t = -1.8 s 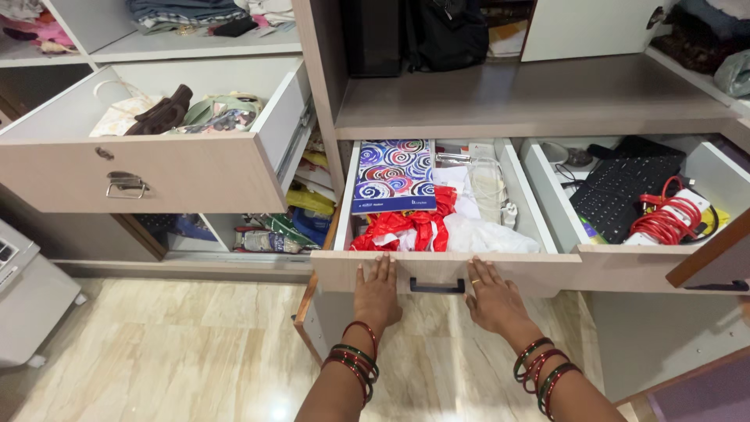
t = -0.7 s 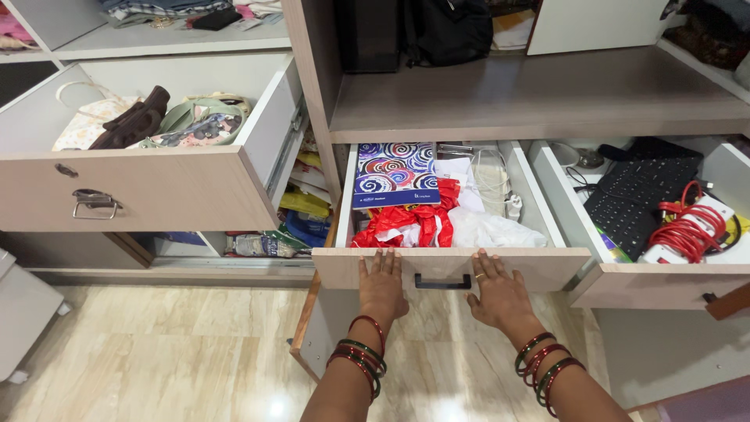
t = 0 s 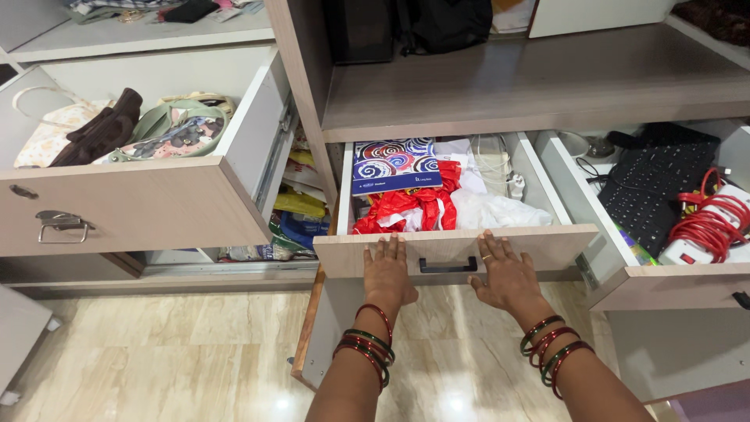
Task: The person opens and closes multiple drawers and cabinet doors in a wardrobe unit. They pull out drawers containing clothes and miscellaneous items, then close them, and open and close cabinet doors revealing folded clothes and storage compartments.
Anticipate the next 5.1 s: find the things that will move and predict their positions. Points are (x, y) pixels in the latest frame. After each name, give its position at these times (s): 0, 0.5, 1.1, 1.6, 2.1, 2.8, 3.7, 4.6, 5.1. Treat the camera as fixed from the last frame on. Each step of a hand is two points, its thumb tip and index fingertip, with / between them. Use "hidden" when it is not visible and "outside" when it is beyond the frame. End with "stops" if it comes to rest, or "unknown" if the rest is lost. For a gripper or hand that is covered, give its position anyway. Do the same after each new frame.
beige drawer with black handle (notebook and red cloth): (454, 247) (452, 240) (448, 219) (444, 202) (439, 177) (433, 165) (428, 155) stops
left hand: (409, 295)/(400, 238) (406, 287)/(401, 230) (407, 264)/(398, 208) (401, 241)/(396, 191) (391, 210)/(393, 169) (413, 208)/(402, 169) (414, 194)/(407, 157) (498, 170)/(502, 102) (748, 135)/outside
right hand: (472, 281)/(482, 237) (472, 275)/(482, 232) (466, 251)/(476, 209) (461, 231)/(470, 190) (455, 205)/(462, 166) (463, 204)/(464, 168) (479, 199)/(480, 169) (588, 173)/(601, 116) outside

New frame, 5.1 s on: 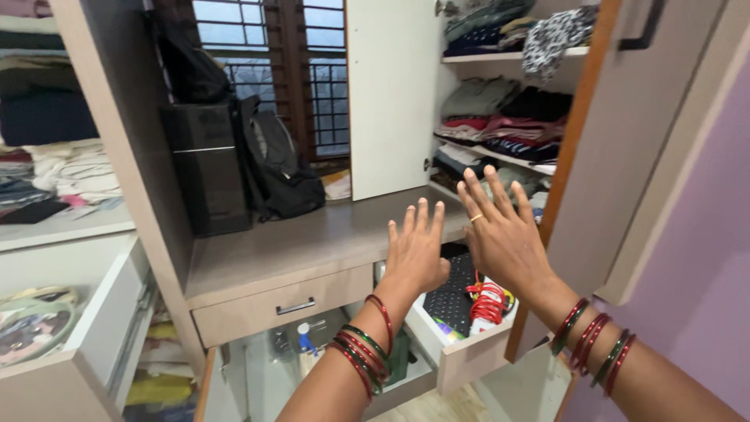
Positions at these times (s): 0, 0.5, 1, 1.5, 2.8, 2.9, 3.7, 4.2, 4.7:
wood-grain wardrobe door with black handle: (609, 164) (609, 164) (622, 151) (611, 150) (565, 121) (568, 121) (587, 116) (614, 109) (622, 108)
left hand: (441, 265)/(437, 201) (535, 260)/(502, 192) (543, 242)/(518, 196) (523, 219)/(512, 216) (457, 176)/(455, 172) (460, 174)/(458, 171) (496, 180)/(477, 158) (517, 191)/(517, 159) (520, 193)/(519, 165)
right hand: (469, 230)/(464, 185) (546, 212)/(582, 154) (546, 216)/(571, 168) (527, 212)/(544, 161) (524, 195)/(523, 164) (525, 194)/(523, 164) (538, 192)/(535, 163) (549, 188)/(546, 157) (548, 185)/(547, 156)

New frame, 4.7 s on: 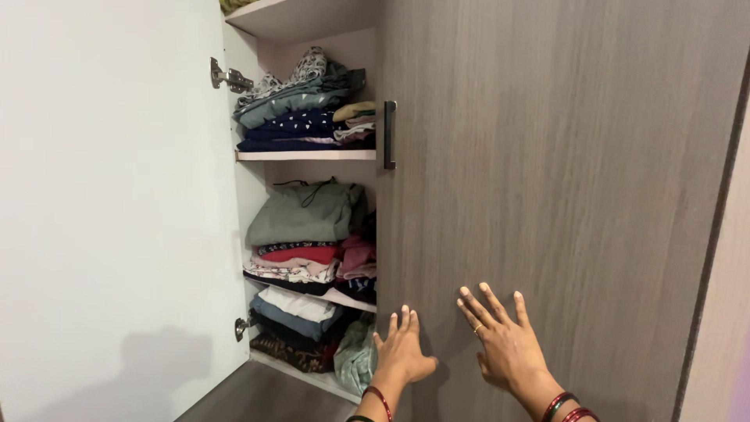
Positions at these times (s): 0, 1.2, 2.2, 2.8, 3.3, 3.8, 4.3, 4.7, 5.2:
wood-grain wardrobe door with white inner side: (117, 205) (117, 205) (117, 205) (117, 205) (122, 209) (132, 202) (140, 210) (168, 214) (207, 216)
left hand: (432, 367)/(409, 310) (345, 378)/(321, 316) (188, 418)/(151, 348) (106, 355)/(64, 315) (92, 320)/(5, 292) (86, 326)/(58, 319) (113, 337)/(77, 331) (170, 340)/(122, 329) (267, 328)/(220, 314)
right hand: (486, 355)/(462, 300) (485, 359)/(465, 300) (432, 369)/(389, 308) (326, 343)/(290, 287) (280, 334)/(249, 284) (271, 337)/(241, 290) (297, 352)/(265, 298) (332, 371)/(298, 310) (409, 372)/(374, 310)

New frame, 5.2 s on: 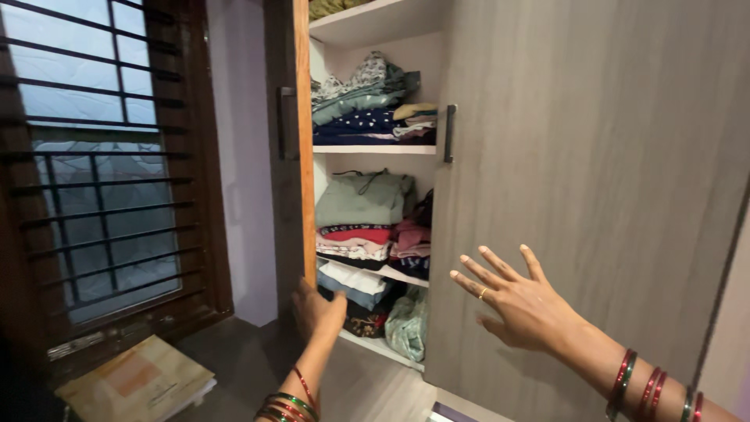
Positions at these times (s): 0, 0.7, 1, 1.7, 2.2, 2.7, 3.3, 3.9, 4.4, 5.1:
wood-grain wardrobe door with white inner side: (293, 193) (349, 183) (360, 177) (368, 184) (373, 189) (375, 190) (378, 194) (425, 272) stops
left hand: (340, 293)/(299, 278) (438, 282)/(373, 268) (457, 280)/(393, 260) (469, 279)/(415, 251) (467, 275)/(422, 245) (467, 275)/(422, 245) (462, 283)/(427, 251) (422, 287)/(424, 243) (432, 296)/(432, 244) (382, 369)/(377, 290)
right hand: (482, 323)/(450, 271) (511, 301)/(483, 254) (516, 295)/(490, 249) (523, 285)/(505, 244) (522, 284)/(504, 243) (521, 285)/(505, 247) (534, 285)/(513, 247) (556, 304)/(529, 262) (644, 330)/(611, 281) (658, 385)/(607, 328)

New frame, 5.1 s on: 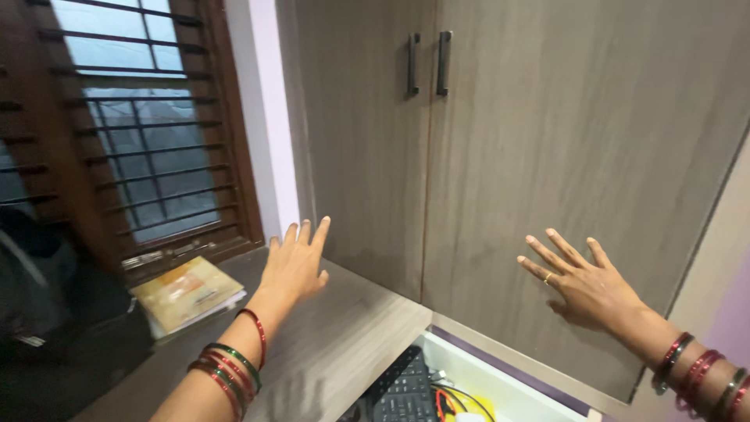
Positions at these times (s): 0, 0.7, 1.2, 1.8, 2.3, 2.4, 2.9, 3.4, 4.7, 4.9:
beige drawer with black handle (keyboard and red cord): (480, 393) (480, 393) (480, 393) (480, 393) outside outside outside outside outside outside
left hand: (323, 277)/(322, 218) outside/(201, 343) outside outside outside outside outside outside outside outside
right hand: (552, 306)/(521, 258) outside/(486, 379) outside outside outside outside outside outside outside outside

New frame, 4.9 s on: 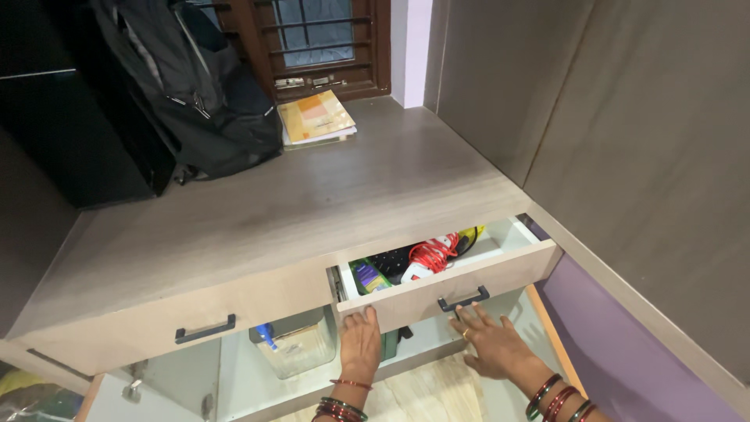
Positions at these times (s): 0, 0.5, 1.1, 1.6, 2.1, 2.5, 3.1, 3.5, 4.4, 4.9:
beige drawer with black handle (keyboard and red cord): (452, 290) (436, 262) stops
small cabinet door with orange edge: (123, 402) (123, 402) (123, 402) (123, 402) (123, 402) (123, 402) (123, 402) (123, 402) (123, 402) outside
left hand: (368, 332)/(366, 313) (366, 333)/(356, 284) (382, 325)/(363, 284) (380, 328)/(355, 280) (374, 357)/(351, 297) (340, 415)/(312, 340) outside outside outside outside
right hand: (467, 359)/(453, 318) (454, 345)/(444, 306) (457, 332)/(448, 297) (457, 344)/(449, 305) (495, 390)/(476, 336) outside/(481, 382) outside outside outside outside

